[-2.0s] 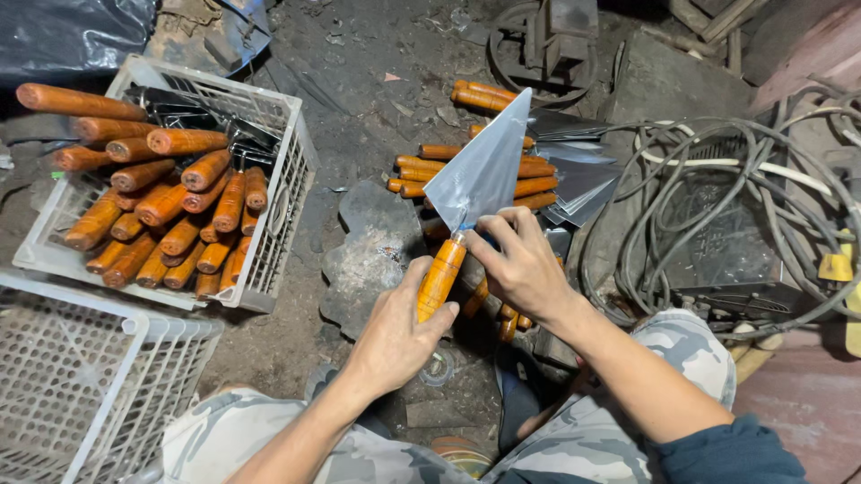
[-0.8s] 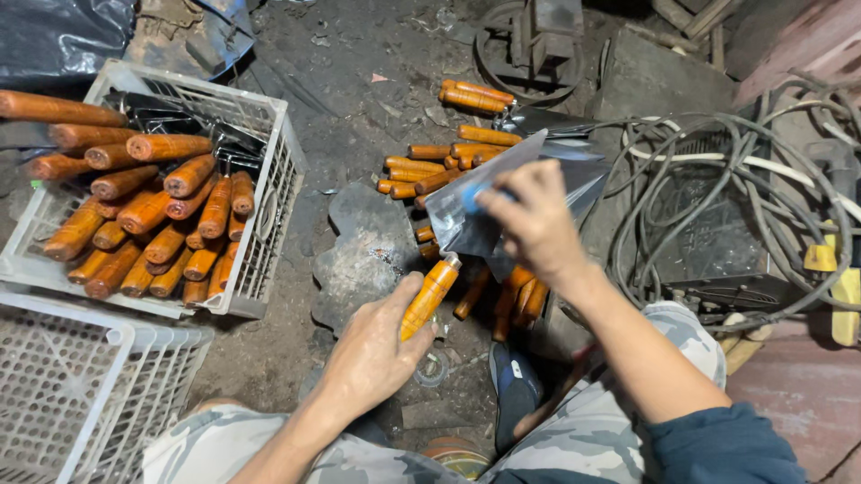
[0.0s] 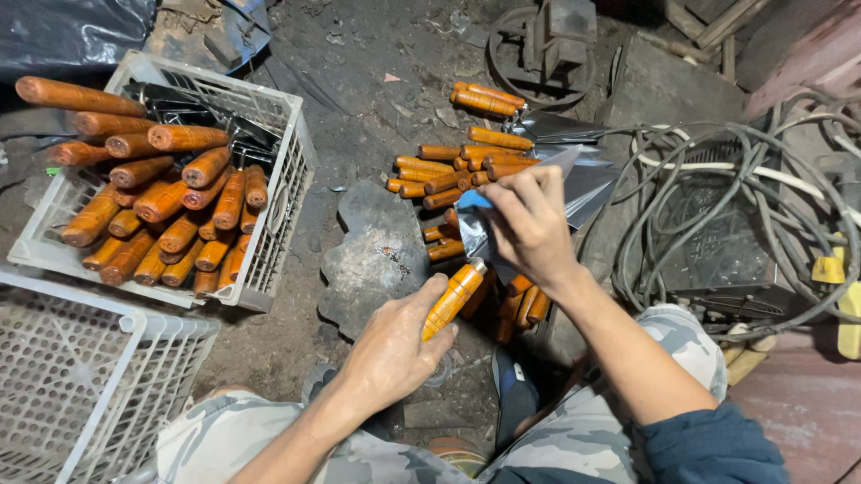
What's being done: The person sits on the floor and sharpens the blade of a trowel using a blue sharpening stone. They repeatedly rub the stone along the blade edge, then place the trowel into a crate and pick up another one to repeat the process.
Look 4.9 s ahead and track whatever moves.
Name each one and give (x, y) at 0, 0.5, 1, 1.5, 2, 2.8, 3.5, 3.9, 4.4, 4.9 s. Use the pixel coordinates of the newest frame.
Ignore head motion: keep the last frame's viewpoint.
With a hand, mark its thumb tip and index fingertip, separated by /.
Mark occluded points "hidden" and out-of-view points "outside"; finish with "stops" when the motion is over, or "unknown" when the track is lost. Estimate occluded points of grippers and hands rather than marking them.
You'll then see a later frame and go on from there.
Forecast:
blue sharpening stone: (474, 202) (570, 143) (461, 219) (452, 219) (461, 217) (471, 215) (471, 222) (475, 207) (502, 202) (557, 168)
steel trowel with orange wooden handle: (479, 247) (474, 245) (464, 211) (446, 202) (419, 203) (420, 212) (447, 232) (397, 205) (233, 148) (248, 156)
left hand: (451, 332)/(441, 291) (443, 333)/(427, 282) (452, 303)/(441, 264) (433, 277)/(434, 261) (411, 271)/(411, 248) (439, 285)/(441, 285) (456, 302)/(459, 308) (429, 265)/(420, 263) (245, 113)/(251, 119) (251, 132)/(252, 127)
right hand: (484, 209)/(485, 186) (573, 150)/(585, 139) (469, 240)/(474, 213) (471, 246)/(460, 217) (477, 237)/(468, 212) (492, 230)/(483, 208) (488, 234)/(463, 215) (496, 219)/(483, 195) (509, 215)/(511, 189) (557, 177)/(567, 162)

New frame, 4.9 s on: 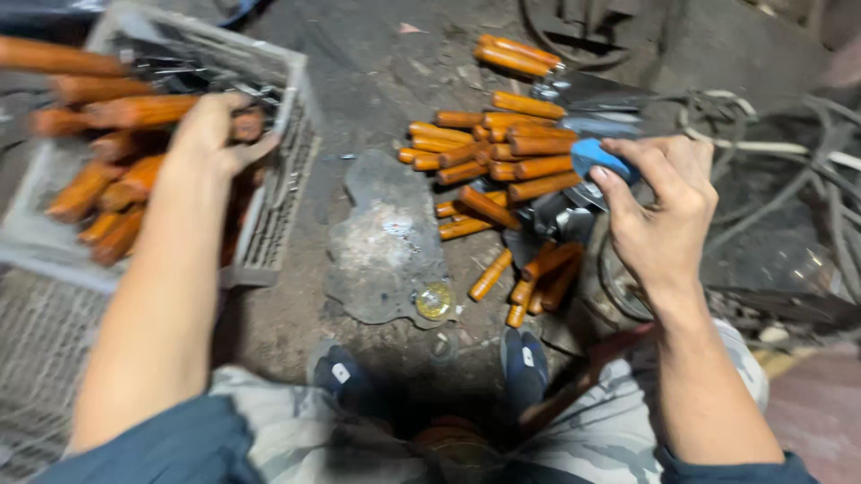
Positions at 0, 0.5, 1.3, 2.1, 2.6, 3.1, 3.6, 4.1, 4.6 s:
blue sharpening stone: (599, 160) (737, 134) (805, 125) (767, 133) (704, 151) (648, 167) (494, 211) (621, 105) (466, 249)
steel trowel with orange wooden handle: (248, 121) (265, 144) stops
steel trowel with orange wooden handle: hidden hidden (567, 165) (513, 116) (329, 146) (379, 144) (470, 225) (489, 265) (461, 240)
left hand: (251, 93)/(252, 87) (479, 247)/(501, 238) (563, 154)/(562, 145) (518, 155)/(500, 165) (335, 206)/(317, 184) (404, 212)/(394, 191) (460, 319)/(442, 280) (461, 354)/(451, 317) (449, 332)/(433, 295)
right hand: (597, 171)/(612, 154) (725, 137)/(748, 118) (803, 132)/(821, 113) (754, 136)/(780, 118) (689, 151)/(712, 135) (639, 171)/(659, 155) (526, 238)/(501, 207) (629, 122)/(641, 96) (496, 271)/(478, 246)

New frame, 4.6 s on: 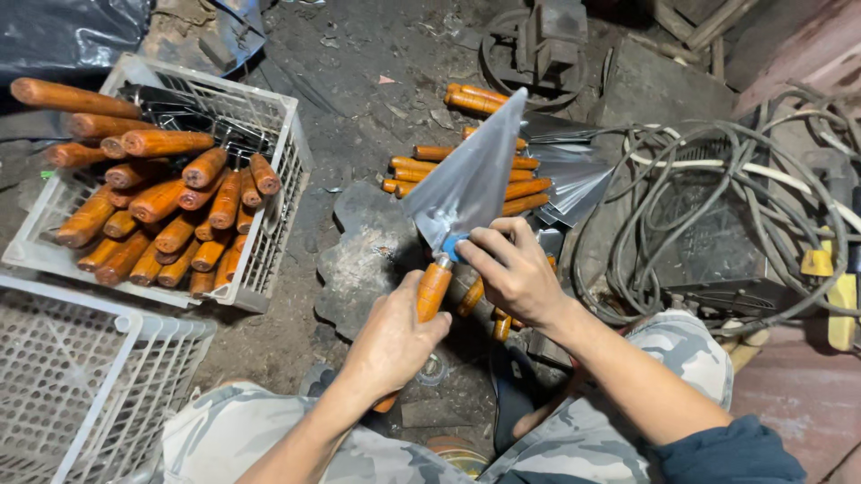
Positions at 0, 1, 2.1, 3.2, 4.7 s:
blue sharpening stone: (455, 246) (461, 210) (498, 185) (475, 218) (464, 236)
steel trowel with orange wooden handle: (451, 237) (463, 252) (449, 242) (382, 207) (441, 226)
left hand: (447, 316)/(429, 289) (451, 329)/(430, 283) (448, 324)/(438, 302) (406, 251)/(393, 243) (458, 289)/(457, 268)
right hand: (482, 264)/(465, 240) (492, 221)/(475, 199) (518, 202)/(511, 177) (494, 235)/(478, 209) (491, 241)/(472, 219)

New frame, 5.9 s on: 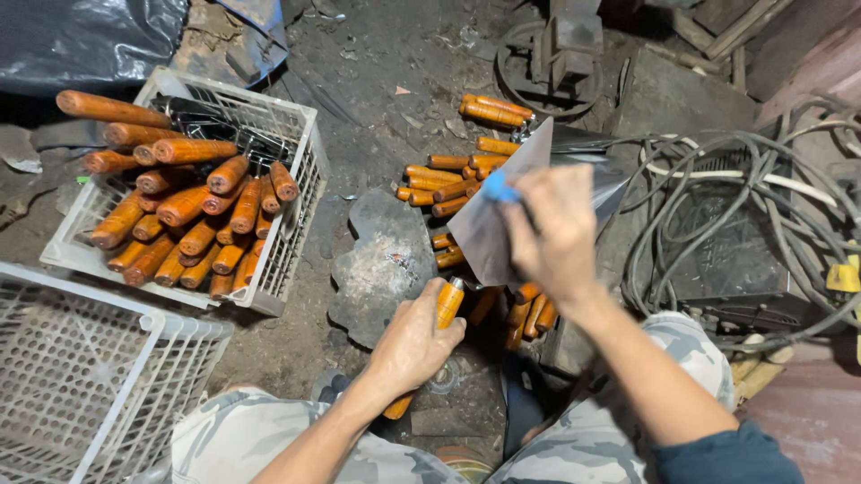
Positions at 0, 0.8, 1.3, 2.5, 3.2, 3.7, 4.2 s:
blue sharpening stone: (499, 188) (497, 213) (504, 224) (527, 220) (615, 137) (594, 155) (598, 150)
steel trowel with orange wooden handle: (474, 263) (454, 246) (464, 255) (444, 230) (357, 236) (99, 90) (163, 119)
left hand: (459, 323)/(438, 282) (445, 312)/(422, 267) (444, 320)/(428, 281) (425, 298)/(400, 251) (362, 288)/(377, 246) (139, 124)/(123, 110) (191, 133)/(175, 126)
right hand: (502, 199)/(508, 184) (515, 227)/(511, 206) (534, 230)/(518, 206) (546, 239)/(540, 210) (621, 157)/(628, 143) (596, 169)/(604, 155) (597, 160)/(606, 144)

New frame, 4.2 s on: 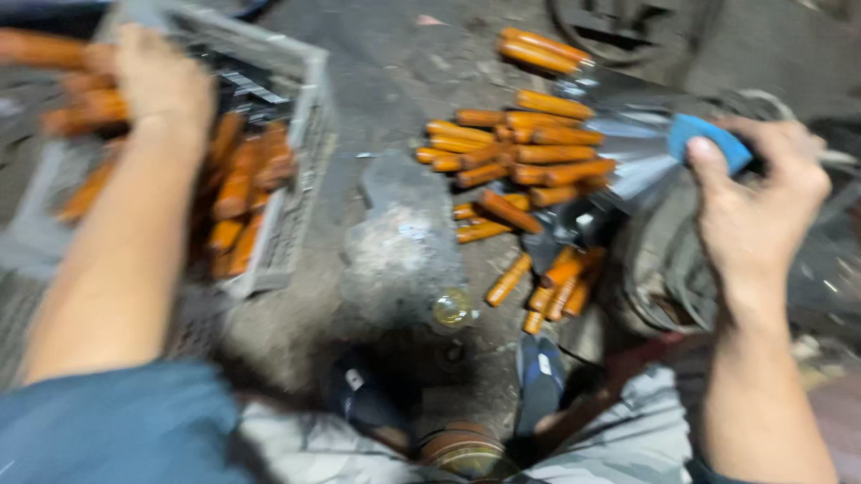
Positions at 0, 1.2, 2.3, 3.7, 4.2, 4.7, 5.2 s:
blue sharpening stone: (708, 142) outside (640, 133) (498, 246) (478, 237) (662, 129) (520, 259)
steel trowel with orange wooden handle: (148, 65) hidden (190, 81) stops
steel trowel with orange wooden handle: hidden (673, 125) (520, 274) (508, 277) (513, 287) (506, 280) (434, 231)
left hand: (196, 70)/(178, 60) (613, 196)/(597, 138) (496, 384)/(496, 328) (476, 379)/(474, 298) (483, 385)/(478, 312) (481, 385)/(482, 344) (439, 309)/(431, 264)
right hand: (702, 155)/(722, 137) outside (652, 144)/(665, 120) (529, 272)/(513, 235) (499, 254)/(495, 232) (678, 145)/(696, 123) (539, 278)/(530, 254)

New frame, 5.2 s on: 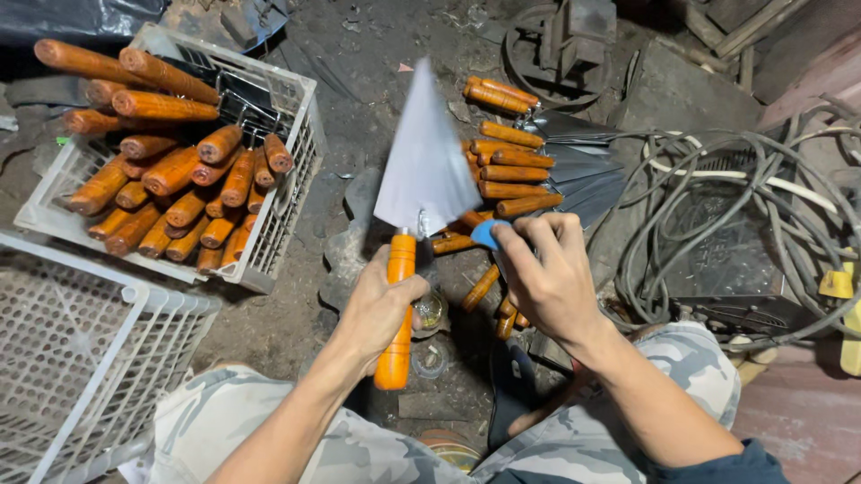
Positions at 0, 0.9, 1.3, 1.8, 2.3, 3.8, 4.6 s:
blue sharpening stone: (490, 234) (483, 226) (454, 234) (487, 199) (519, 164) (471, 215) (475, 253)
steel trowel with orange wooden handle: (414, 219) (410, 209) (459, 231) (459, 230) (460, 242) (469, 263) (433, 242)
left hand: (422, 285)/(412, 251) (436, 263)/(421, 254) (467, 287)/(464, 291) (467, 292)/(459, 293) (463, 294)/(432, 244) (447, 322)/(435, 282) (430, 303)/(406, 257)
right hand: (506, 251)/(497, 226) (498, 244)/(490, 216) (481, 246)/(464, 229) (499, 247)/(481, 229) (524, 188)/(531, 165) (487, 228)/(490, 202) (507, 273)/(488, 246)

